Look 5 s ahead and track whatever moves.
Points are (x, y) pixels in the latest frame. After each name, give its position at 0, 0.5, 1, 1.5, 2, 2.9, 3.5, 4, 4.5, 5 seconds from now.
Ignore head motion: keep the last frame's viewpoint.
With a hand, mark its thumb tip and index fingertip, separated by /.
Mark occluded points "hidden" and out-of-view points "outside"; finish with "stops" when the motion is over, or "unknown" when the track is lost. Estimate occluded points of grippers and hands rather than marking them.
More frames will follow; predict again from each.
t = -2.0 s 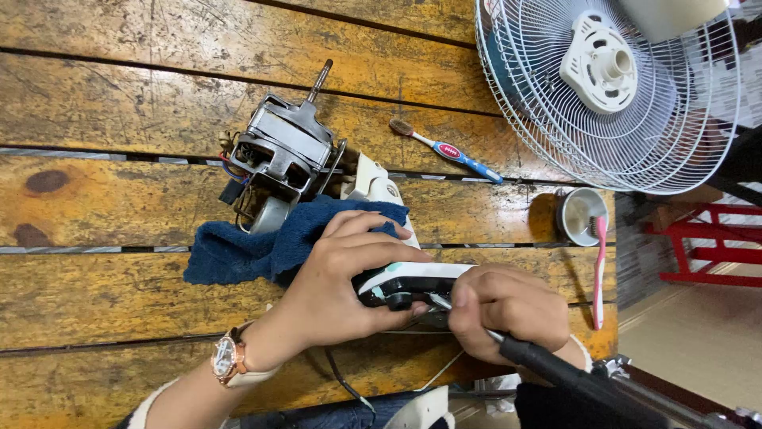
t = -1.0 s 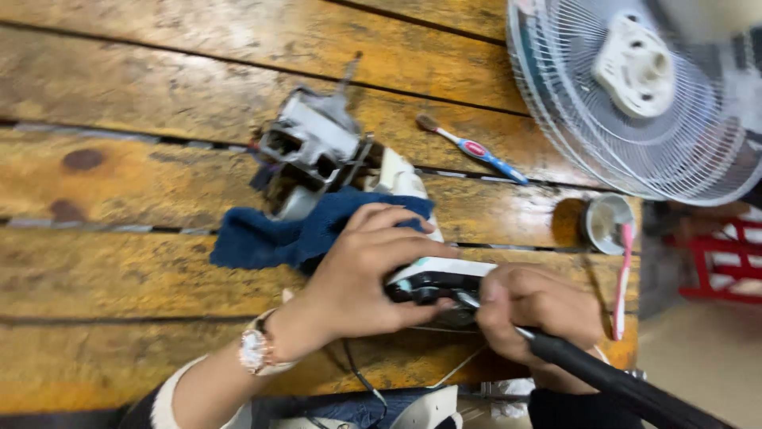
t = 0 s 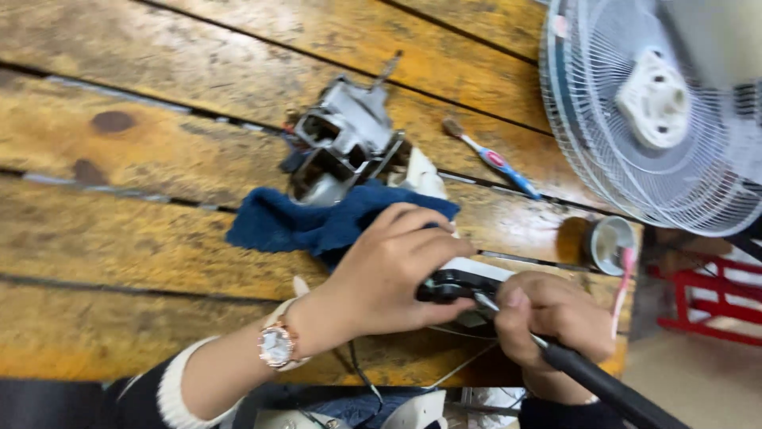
black-handled screwdriver: (583, 372) (593, 374) (589, 372) (590, 371) (588, 374) (589, 367) (594, 362) (598, 357) (603, 354) (608, 345)
right hand: (511, 292)/(533, 331) (507, 287)/(537, 327) (500, 290)/(527, 325) (502, 286)/(535, 325) (504, 291)/(538, 325) (503, 286)/(536, 324) (507, 282)/(541, 324) (510, 280)/(545, 322) (514, 279)/(547, 320) (512, 276)/(553, 315)

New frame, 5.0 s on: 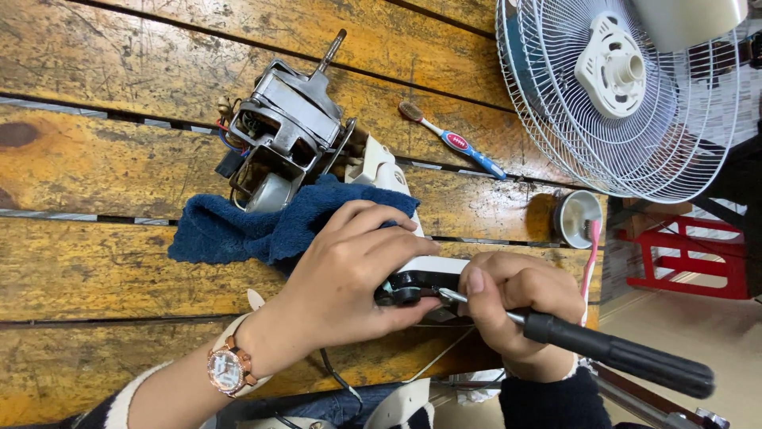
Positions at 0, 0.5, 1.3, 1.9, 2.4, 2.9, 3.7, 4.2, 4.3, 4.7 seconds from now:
black-handled screwdriver: (574, 338) (577, 220) (568, 226) (561, 212) (567, 220) stops
blue cloth: (274, 229) (323, 222) outside (316, 409) (301, 390) (316, 367) (297, 385) (309, 347) (309, 357) (292, 372)
white and black fan base with attached motor: (429, 274) (424, 290) stops
left hand: (442, 298)/(437, 250) (377, 253)/(381, 184) outside (452, 331)/(443, 324) (443, 325)/(441, 314) (460, 379)/(472, 375) (455, 328)/(460, 327) (460, 349)/(460, 346) (478, 359)/(457, 359) (425, 373)/(419, 356)
right hand: (475, 273)/(518, 310) (521, 206)/(543, 245) (515, 206)/(530, 240) (507, 189)/(519, 218) (513, 201)/(526, 236) (513, 206)/(524, 232) (517, 196)/(531, 224) (514, 205)/(525, 231) stops

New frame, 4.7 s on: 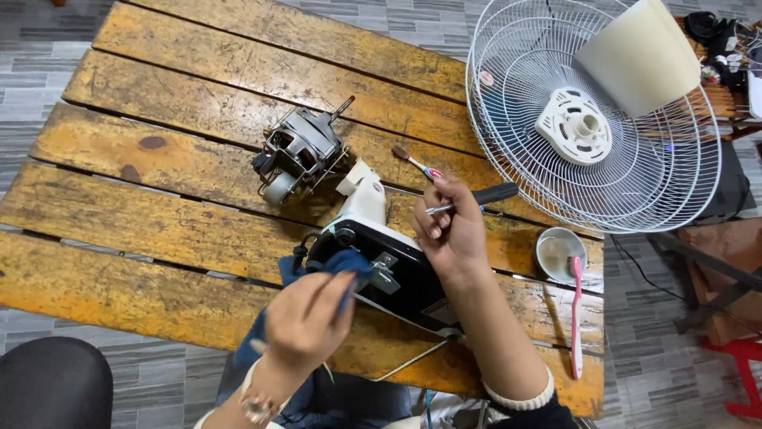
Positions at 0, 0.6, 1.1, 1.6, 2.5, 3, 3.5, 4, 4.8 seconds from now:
black-handled screwdriver: (479, 198) (478, 198) (480, 197) (481, 195) (491, 200) (491, 255) (425, 304) (438, 293) (440, 288)
blue cloth: (274, 319) (270, 324) (276, 319) (288, 295) (304, 344) (194, 245) (194, 245) (208, 269) (254, 243)
white and black fan base with attached motor: (381, 260) (381, 260) (381, 260) (381, 260) (381, 260) (381, 260) (370, 247) (361, 235) (361, 235)
left hand: (351, 288)/(348, 273) (349, 297)/(349, 289) (376, 272)/(389, 261) (393, 259)/(384, 256) (325, 313)/(340, 310) (340, 281)/(380, 212) (338, 264)/(384, 211) (232, 197)/(226, 189) (329, 241)/(327, 234)
right hand: (436, 182)/(450, 204) (437, 183)/(453, 208) (436, 184)/(452, 209) (437, 182)/(454, 208) (453, 180)/(462, 206) (467, 212)/(469, 231) (401, 295)/(415, 278) (408, 272)/(415, 273) (407, 253)/(413, 263)

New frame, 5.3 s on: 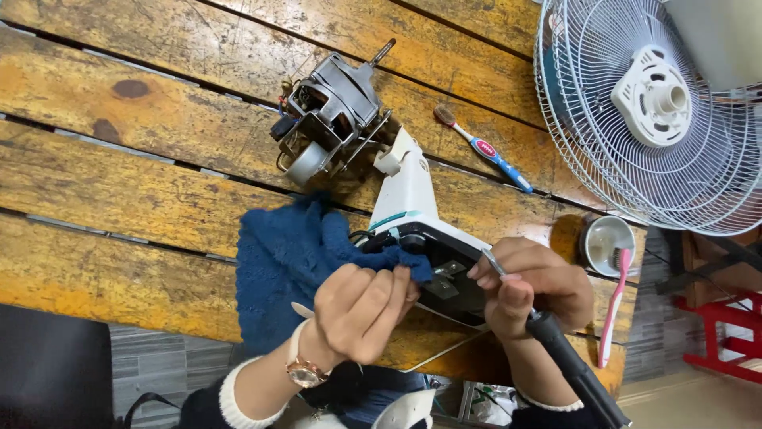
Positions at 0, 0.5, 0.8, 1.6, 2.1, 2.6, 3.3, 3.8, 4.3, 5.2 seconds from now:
black-handled screwdriver: (556, 343) (548, 354) (556, 352) (462, 346) (465, 307) (459, 310) (457, 310) (460, 302) (458, 306) (455, 308)
blue cloth: (292, 262) (279, 254) (279, 293) (251, 239) stops
white and black fan base with attached motor: (438, 256) (438, 256) (438, 256) (471, 275) (476, 265) (482, 256) (479, 259) stops
left hand: (415, 278)/(403, 270) (248, 209)/(237, 199) (321, 263)/(375, 192) (419, 251)/(438, 254) (419, 262)/(437, 247) (414, 276)/(428, 259) (415, 274)/(427, 261) stops
right hand: (520, 288)/(517, 285) (501, 321)/(498, 308) (520, 338)/(505, 316) (473, 369)/(475, 346) (480, 306)/(501, 353) (470, 310)/(496, 354) (470, 310)/(488, 351) (478, 302)/(516, 351) (475, 306)/(502, 353) (469, 308)/(494, 351)

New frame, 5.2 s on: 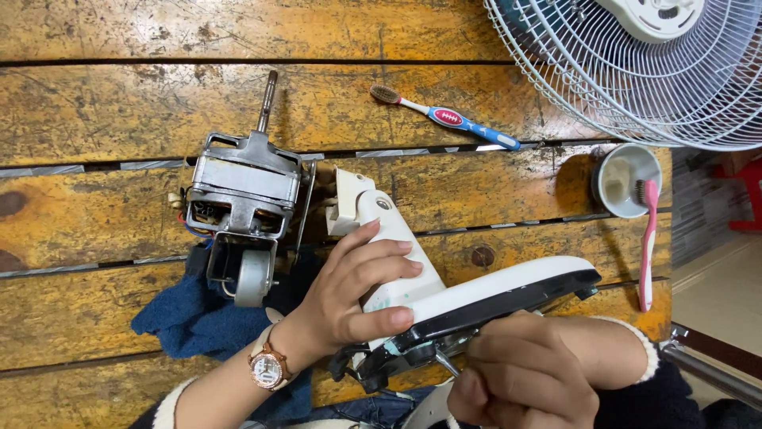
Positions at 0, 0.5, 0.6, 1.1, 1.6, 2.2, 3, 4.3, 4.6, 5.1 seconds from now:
black-handled screwdriver: (451, 368) (451, 365) (450, 368) (447, 370) (449, 366) (450, 366) (443, 374) (611, 392) stops
white and black fan base with attached motor: (456, 310) (455, 311) (455, 311) (454, 312) (454, 309) (454, 308) (454, 312) (473, 281) stops
left hand: (404, 308)/(409, 309) (401, 306)/(408, 309) (402, 305)/(409, 308) (401, 302)/(408, 310) (406, 303)/(411, 307) (404, 304)/(411, 308) (404, 302)/(409, 312) (426, 256)/(443, 245) (426, 267)/(443, 248) (425, 260)/(442, 249)
right hand: (466, 370)/(512, 414) (469, 358)/(528, 423) (463, 370)/(504, 418) (461, 369)/(503, 425) (460, 361)/(504, 408) (461, 361)/(501, 407) (451, 375)/(499, 428) (507, 292)/(554, 340) (501, 299)/(541, 342) (502, 297)/(549, 338)

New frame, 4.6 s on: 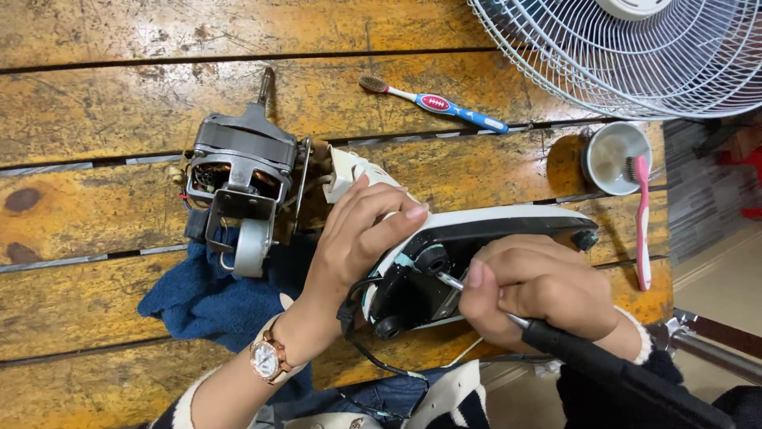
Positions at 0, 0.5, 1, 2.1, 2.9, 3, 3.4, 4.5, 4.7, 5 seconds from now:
black-handled screwdriver: (571, 348) (572, 342) (567, 346) (555, 351) (546, 361) (550, 356) (539, 367) (633, 258) (643, 254) (631, 272)
blue cloth: (215, 305) (215, 305) (215, 305) (215, 305) (215, 305) (215, 305) (215, 305) (258, 320) (270, 330) (304, 416)
white and black fan base with attached motor: (450, 250) (448, 250) (447, 251) (445, 253) (445, 255) (444, 254) (446, 256) (455, 275) stops
left hand: (406, 240)/(417, 216) (406, 234)/(416, 217) (404, 232)/(414, 218) (402, 235)/(413, 221) (400, 233)/(411, 225) (402, 240)/(412, 223) (401, 244)/(412, 228) (217, 275)/(147, 239) (239, 318)/(218, 320) outside
right hand: (474, 262)/(511, 300) (474, 260)/(517, 294) (476, 261)/(518, 297) (471, 269)/(509, 302) (457, 284)/(501, 310) (472, 272)/(515, 305) (453, 289)/(495, 315) (512, 232)/(551, 258) (523, 234)/(556, 253) (511, 245)/(543, 270)

